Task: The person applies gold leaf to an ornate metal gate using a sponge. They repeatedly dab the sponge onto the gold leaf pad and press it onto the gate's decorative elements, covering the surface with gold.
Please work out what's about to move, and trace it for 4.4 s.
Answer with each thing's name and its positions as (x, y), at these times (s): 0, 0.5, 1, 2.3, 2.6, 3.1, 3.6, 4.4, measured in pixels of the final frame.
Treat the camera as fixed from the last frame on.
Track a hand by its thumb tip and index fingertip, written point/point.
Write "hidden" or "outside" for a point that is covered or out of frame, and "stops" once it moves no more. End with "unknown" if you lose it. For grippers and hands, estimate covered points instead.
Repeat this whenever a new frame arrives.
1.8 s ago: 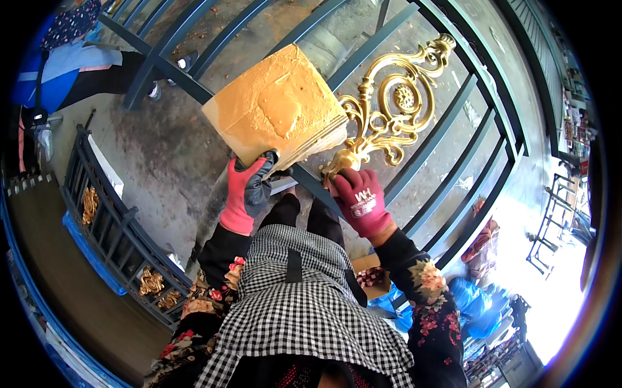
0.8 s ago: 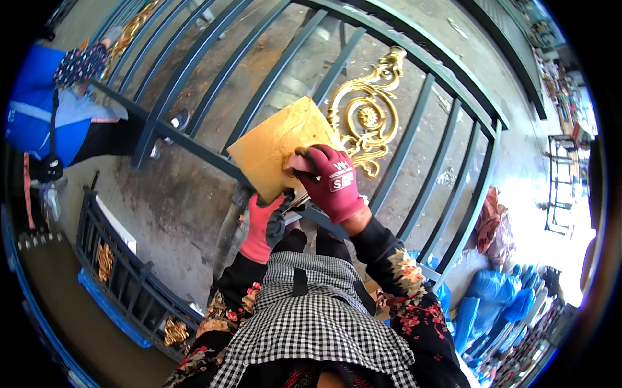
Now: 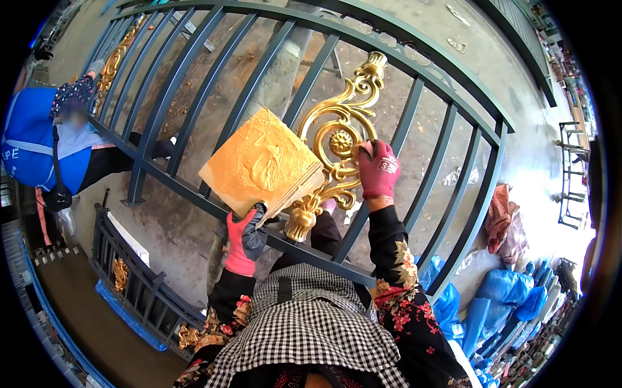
gold-coated cardboard pad: (261, 164) (258, 154) (257, 151) (245, 158) (245, 158) (246, 159) (248, 156) (258, 149)
small pink sponge: (363, 148) (360, 138) (357, 150) (323, 141) (320, 158) (346, 119) (323, 116) (365, 106)
left hand: (256, 209)/(257, 200) (258, 199)/(258, 191) (255, 198)/(255, 190) (243, 204)/(241, 193) (245, 204)/(244, 195) (245, 204)/(244, 196) (247, 202)/(244, 193) (257, 198)/(255, 188)
right hand: (362, 147)/(371, 146) (357, 140)/(365, 135) (354, 152)/(362, 146) (323, 143)/(329, 137) (320, 158)/(323, 151) (341, 120)/(348, 114) (327, 117)/(330, 113) (360, 107)/(368, 104)

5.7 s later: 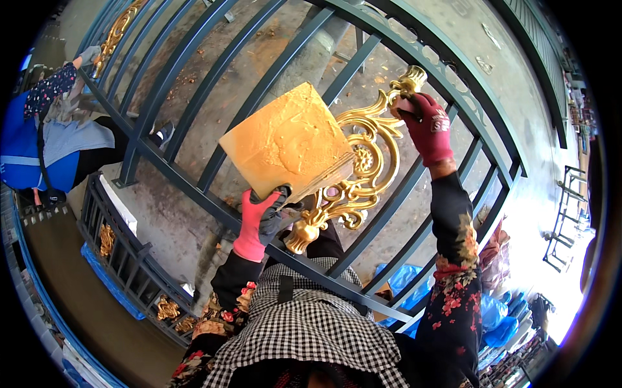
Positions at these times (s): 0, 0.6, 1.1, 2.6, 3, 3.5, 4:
gold-coated cardboard pad: (287, 144) (309, 135) (308, 126) (277, 122) (278, 125) stops
small pink sponge: (402, 105) (347, 143) (402, 97) (407, 97) (408, 99) (391, 99) (408, 106)
left hand: (284, 196)/(283, 188) (304, 185)/(308, 176) (297, 177)/(301, 169) (273, 172)/(275, 164) (274, 179)/(274, 170) (279, 180)/(281, 174) (277, 178)/(278, 170)
right hand: (398, 114)/(406, 100) (346, 155)/(352, 144) (397, 103)/(404, 91) (405, 100)/(409, 93) (405, 104)/(412, 100) (391, 102)/(399, 97) (403, 110)/(411, 106)

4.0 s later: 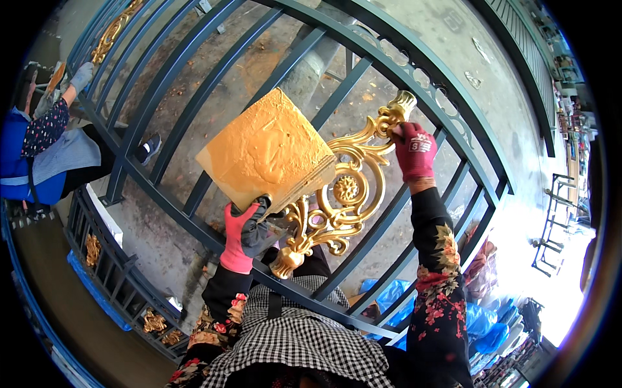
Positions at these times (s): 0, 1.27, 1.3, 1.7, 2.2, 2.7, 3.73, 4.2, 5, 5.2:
gold-coated cardboard pad: (266, 152) (270, 154) (269, 154) (273, 159) (275, 164) (286, 169) (257, 179) (249, 179) (258, 184) (260, 185)
small pink sponge: (395, 131) (387, 161) (378, 163) (390, 166) (388, 190) (370, 210) (372, 198) (371, 195) (369, 169) (365, 159)
left hand: (261, 206)/(262, 199) (255, 204)/(257, 194) (254, 205)/(255, 195) (257, 209)/(258, 198) (260, 214)/(261, 204) (269, 222)/(269, 211) (243, 229)/(246, 217) (242, 235)/(244, 224) (250, 238)/(249, 228) (250, 239)/(250, 227)
right hand: (390, 135)/(397, 130) (383, 162)/(391, 157) (379, 165)/(388, 159) (389, 164)/(392, 168) (387, 189)/(389, 192) (367, 213)/(373, 211) (370, 200)/(373, 196) (367, 202)/(371, 199) (368, 180)/(370, 173) (369, 168)/(368, 164)

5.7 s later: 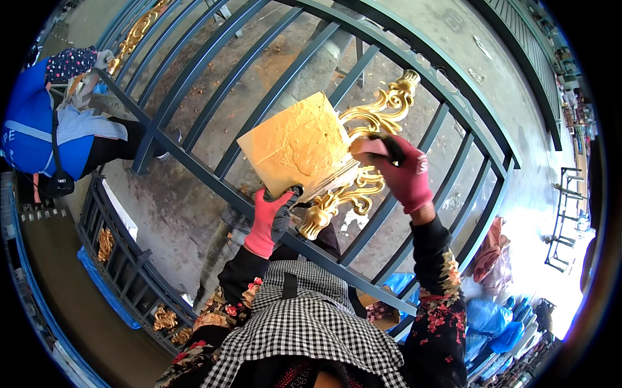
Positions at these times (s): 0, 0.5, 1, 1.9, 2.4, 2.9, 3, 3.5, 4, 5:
gold-coated cardboard pad: (297, 146) (301, 152) (279, 147) (270, 145) (263, 148) (258, 150) (258, 152) (256, 152) (252, 148) (258, 150)
small pink sponge: (367, 147) (332, 172) (399, 136) (379, 191) (394, 178) (412, 164) (411, 160) (390, 187) (372, 224) (378, 193)
left hand: (292, 191)/(292, 184) (294, 200)/(295, 192) (271, 190)/(273, 182) (262, 188)/(264, 177) (255, 192)/(257, 182) (250, 194)/(253, 181) (250, 195)/(254, 182) (251, 194)/(255, 181) (242, 192)/(246, 178) (250, 196)/(254, 184)
right hand: (371, 158)/(376, 138) (334, 183)/(340, 161) (404, 136)/(402, 133) (380, 189)/(386, 192) (394, 178)/(397, 178) (423, 165)/(413, 162) (423, 162)/(414, 157) (400, 193)/(396, 184) (384, 231)/(378, 218) (378, 194)/(385, 195)

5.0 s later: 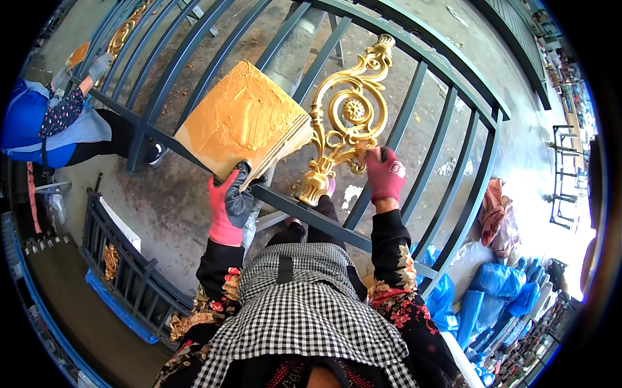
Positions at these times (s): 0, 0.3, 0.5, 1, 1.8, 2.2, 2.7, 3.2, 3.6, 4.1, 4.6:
gold-coated cardboard pad: (242, 122) (244, 124) (244, 124) (241, 125) (234, 129) (232, 130) (228, 129) (223, 127) (219, 130) (212, 133) (197, 146)
small pink sponge: (368, 153) (367, 155) (367, 147) (345, 148) (329, 143) (337, 129) (327, 127) (329, 118) (327, 134) (322, 166) (302, 173)
left hand: (240, 168)/(242, 157) (241, 169)/(243, 157) (241, 168)/(244, 156) (238, 170)/(241, 161) (236, 172)/(239, 165) (234, 173)/(237, 164) (230, 172)/(235, 164) (226, 172)/(229, 164) (223, 171)/(229, 163) (217, 174)/(219, 164) (207, 185)/(207, 176)
right hand: (368, 154)/(376, 155) (362, 151)/(371, 155) (364, 146)/(372, 149) (347, 143)/(356, 145) (327, 142)/(337, 138) (337, 127)/(344, 125) (325, 123)/(334, 122) (325, 119)/(335, 120) (323, 134)/(332, 132) (319, 163)/(325, 160) (304, 181)/(308, 175)

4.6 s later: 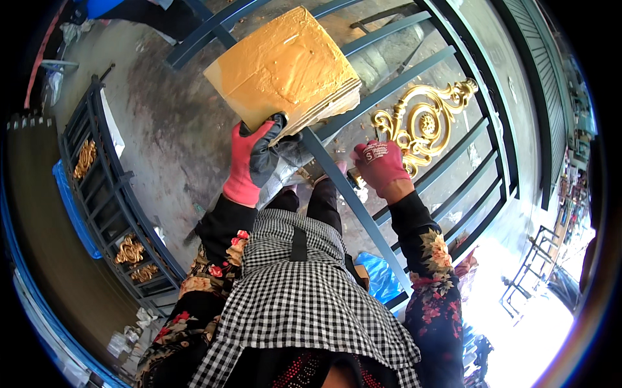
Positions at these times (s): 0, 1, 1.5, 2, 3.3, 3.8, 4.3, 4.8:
gold-coated cardboard pad: (283, 75) (263, 79) (295, 75) (330, 77) (344, 79) (336, 75) (323, 69) (338, 68)
small pink sponge: (357, 155) (367, 173) (369, 185) (370, 147) (409, 159) (401, 145) (400, 111) (410, 99)
left hand: (271, 121)/(275, 110) (254, 124)/(262, 116) (279, 119)/(281, 106) (302, 123)/(304, 107) (316, 119)/(317, 107) (310, 114)/(312, 102) (298, 112)/(299, 100) (320, 112)/(320, 104)
right hand: (355, 163)/(360, 160) (370, 176)/(375, 169) (369, 189)/(379, 180) (367, 151)/(372, 153) (405, 160)/(413, 156) (402, 153)/(410, 149) (396, 116)/(401, 117) (408, 104)/(414, 105)

